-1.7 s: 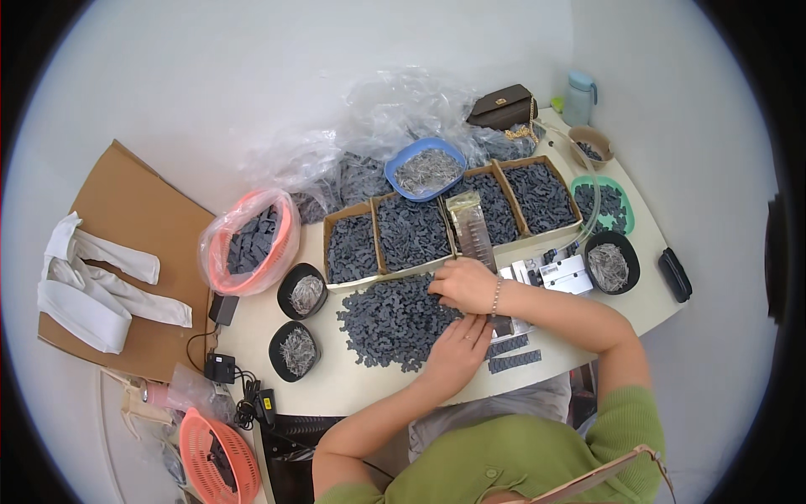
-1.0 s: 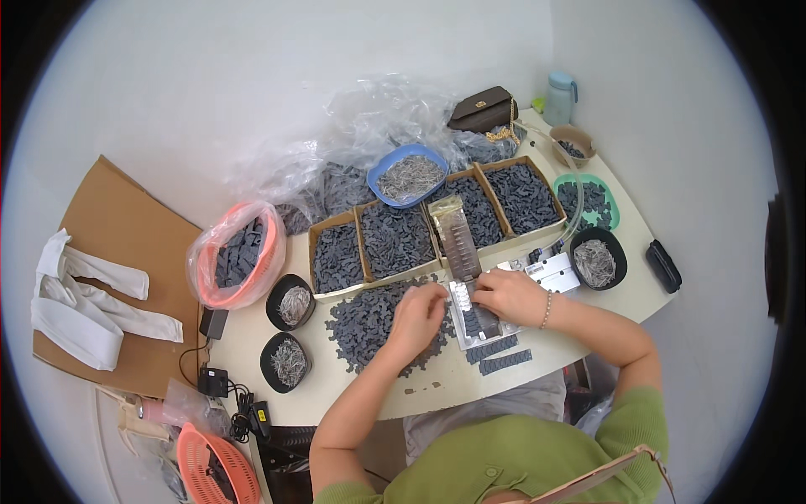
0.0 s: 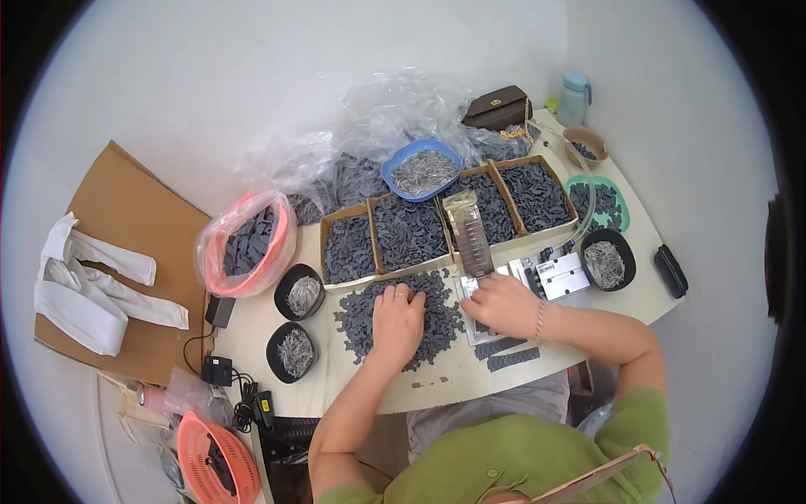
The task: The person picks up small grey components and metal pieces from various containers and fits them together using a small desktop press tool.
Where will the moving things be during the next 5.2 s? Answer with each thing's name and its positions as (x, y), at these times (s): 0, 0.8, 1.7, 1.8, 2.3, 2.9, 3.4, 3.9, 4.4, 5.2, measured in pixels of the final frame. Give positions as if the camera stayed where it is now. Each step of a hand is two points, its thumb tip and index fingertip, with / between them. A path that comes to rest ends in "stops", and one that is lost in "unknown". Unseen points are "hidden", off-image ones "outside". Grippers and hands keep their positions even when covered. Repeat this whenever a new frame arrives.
left hand: (422, 311)/(423, 298) (442, 298)/(444, 294) (478, 320)/(474, 294) (479, 320)/(474, 293) (467, 326)/(465, 300) (294, 345)/(293, 340) (295, 348)/(292, 348) (340, 332)/(340, 333) (491, 325)/(490, 318) (416, 306)/(400, 275)
right hand: (480, 313)/(474, 305) (454, 289)/(451, 283) (493, 299)/(482, 289) (508, 281)/(498, 270) (596, 208)/(591, 202) (589, 194)/(581, 185) (482, 289)/(483, 284) (524, 277)/(516, 268) (606, 267)/(606, 263) (506, 326)/(498, 319)

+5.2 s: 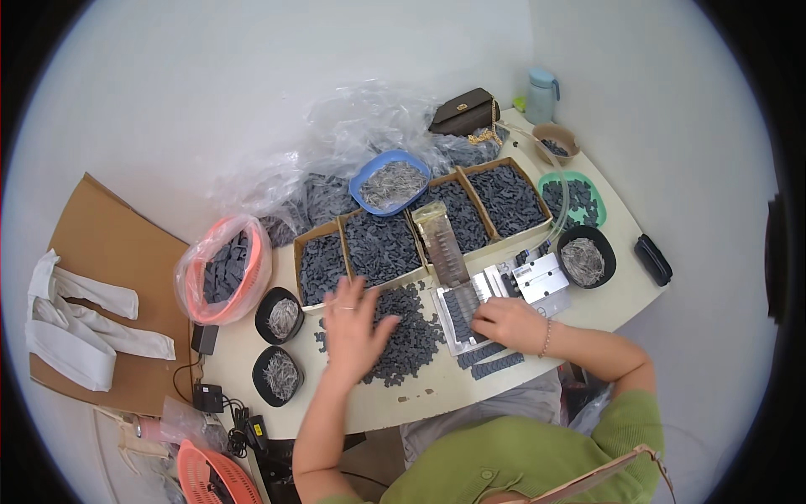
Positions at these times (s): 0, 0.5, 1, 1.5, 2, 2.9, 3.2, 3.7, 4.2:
left hand: (394, 322)/(375, 292) (288, 323)/(286, 320) (310, 316)/(308, 315) (466, 328)/(465, 321) (473, 347)/(470, 322) (479, 347)/(461, 303) (479, 348)/(460, 304) (489, 364)/(466, 319) (468, 337)/(448, 300)
right hand: (487, 332)/(478, 327) (417, 195)/(416, 192) (407, 198)/(406, 190) (412, 177)/(415, 175) (463, 301)/(460, 295) (480, 308)/(468, 291) (477, 310)/(467, 291) (492, 324)/(475, 310) (437, 238)/(434, 197)

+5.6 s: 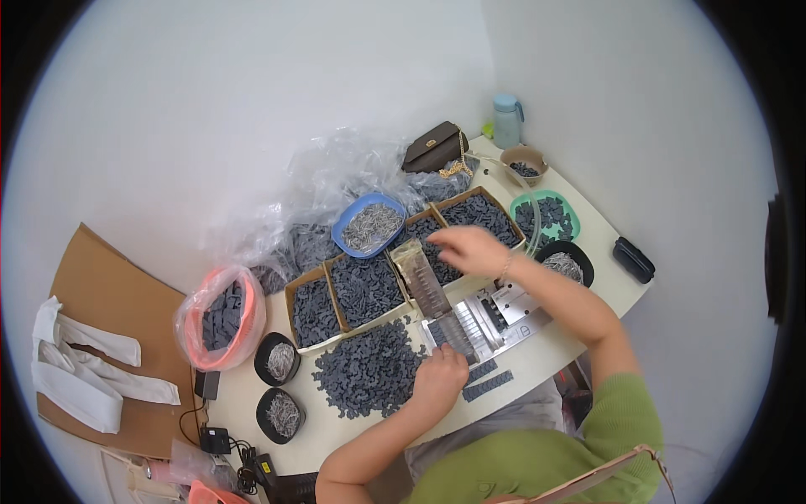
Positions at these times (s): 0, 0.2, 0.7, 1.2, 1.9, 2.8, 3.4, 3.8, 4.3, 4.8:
left hand: (452, 369)/(449, 358) (438, 349)/(437, 345) (273, 304)/(265, 297) (335, 310)/(332, 306) (430, 372)/(435, 362) (439, 348)/(436, 342) (431, 370)/(428, 359) (395, 350)/(393, 347) (388, 347)/(387, 347) (410, 359)/(414, 349)
right hand: (443, 254)/(432, 236) (495, 239)/(490, 235) (497, 238)/(488, 236) (469, 314)/(452, 305) (468, 367)/(462, 360) (448, 260)/(440, 260) (455, 360)/(453, 348) (461, 367)/(452, 346) (416, 347)/(413, 347) (454, 345)/(441, 339)

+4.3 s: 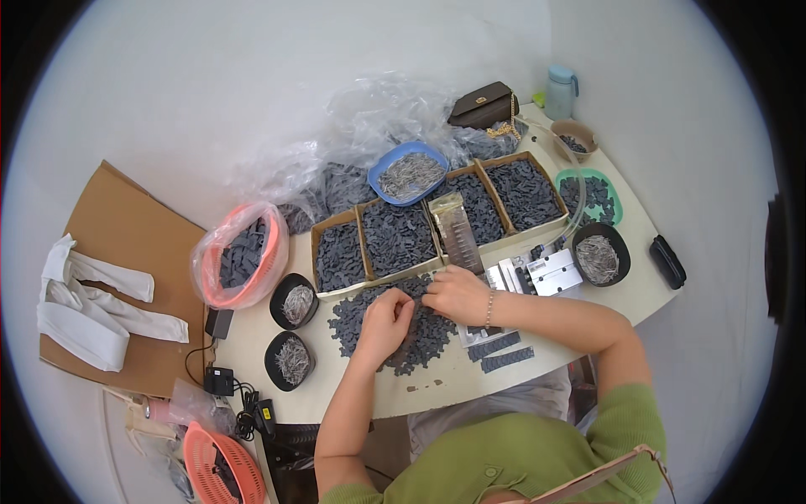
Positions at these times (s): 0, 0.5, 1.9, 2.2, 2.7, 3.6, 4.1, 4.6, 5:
left hand: (410, 304)/(408, 303) (431, 319)/(437, 309) (403, 298)/(394, 294) (459, 309)/(465, 298) (461, 331)/(467, 310) (454, 293)/(458, 285) (455, 320)/(465, 297) (420, 308)/(420, 299) (364, 326)/(360, 315)
right hand: (438, 308)/(435, 307) (478, 311)/(466, 303) (482, 289)/(475, 289) (481, 290)/(476, 286) (476, 312)/(464, 302) (590, 214)/(590, 205) (584, 218)/(587, 212) (588, 199)/(590, 202) (487, 289)/(487, 285)

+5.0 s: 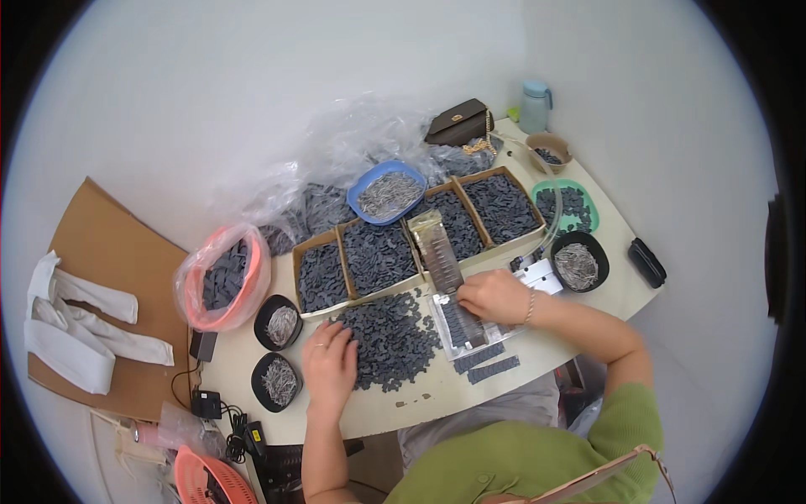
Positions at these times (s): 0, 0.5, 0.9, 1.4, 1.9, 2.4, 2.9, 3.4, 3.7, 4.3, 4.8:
left hand: (349, 345)/(345, 334) (272, 382)/(268, 380) (269, 381)/(266, 382) (455, 347)/(452, 344) (470, 357)/(469, 336) (465, 351)/(442, 309) (294, 329)/(284, 318) (281, 330)/(278, 330) (290, 326)/(289, 325) (461, 335)/(460, 329) (461, 349)/(465, 333)
right hand: (470, 303)/(469, 298) (453, 306)/(452, 301) (460, 313)/(453, 303) (535, 265)/(527, 254) (580, 266)/(580, 263) (504, 312)/(503, 309) (491, 343)/(477, 332) (397, 211)/(397, 204) (393, 215)/(393, 206) (393, 208)/(396, 202) (396, 194)/(397, 193)

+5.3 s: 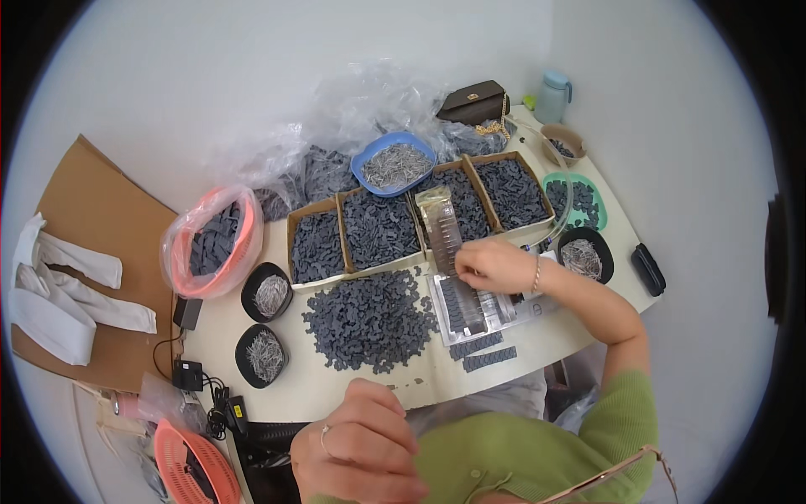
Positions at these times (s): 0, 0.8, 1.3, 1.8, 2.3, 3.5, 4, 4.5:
hinged metal press lid: (442, 229) (442, 229) (442, 229) (442, 229) (442, 229) (456, 270) (461, 304) (464, 301)
left hand: outside/(419, 489) (461, 323)/(446, 284) (470, 330)/(458, 287) (472, 343)/(462, 299) (466, 333)/(459, 303) (468, 331)/(462, 300) (416, 327)/(416, 301) (429, 339)/(434, 315)
right hand: (464, 274)/(466, 269) (483, 297)/(472, 280) (481, 300)/(465, 282) (482, 305)/(467, 288) (487, 281)/(469, 264) (462, 274)/(453, 255) (478, 360)/(464, 345) (482, 339)/(471, 328)

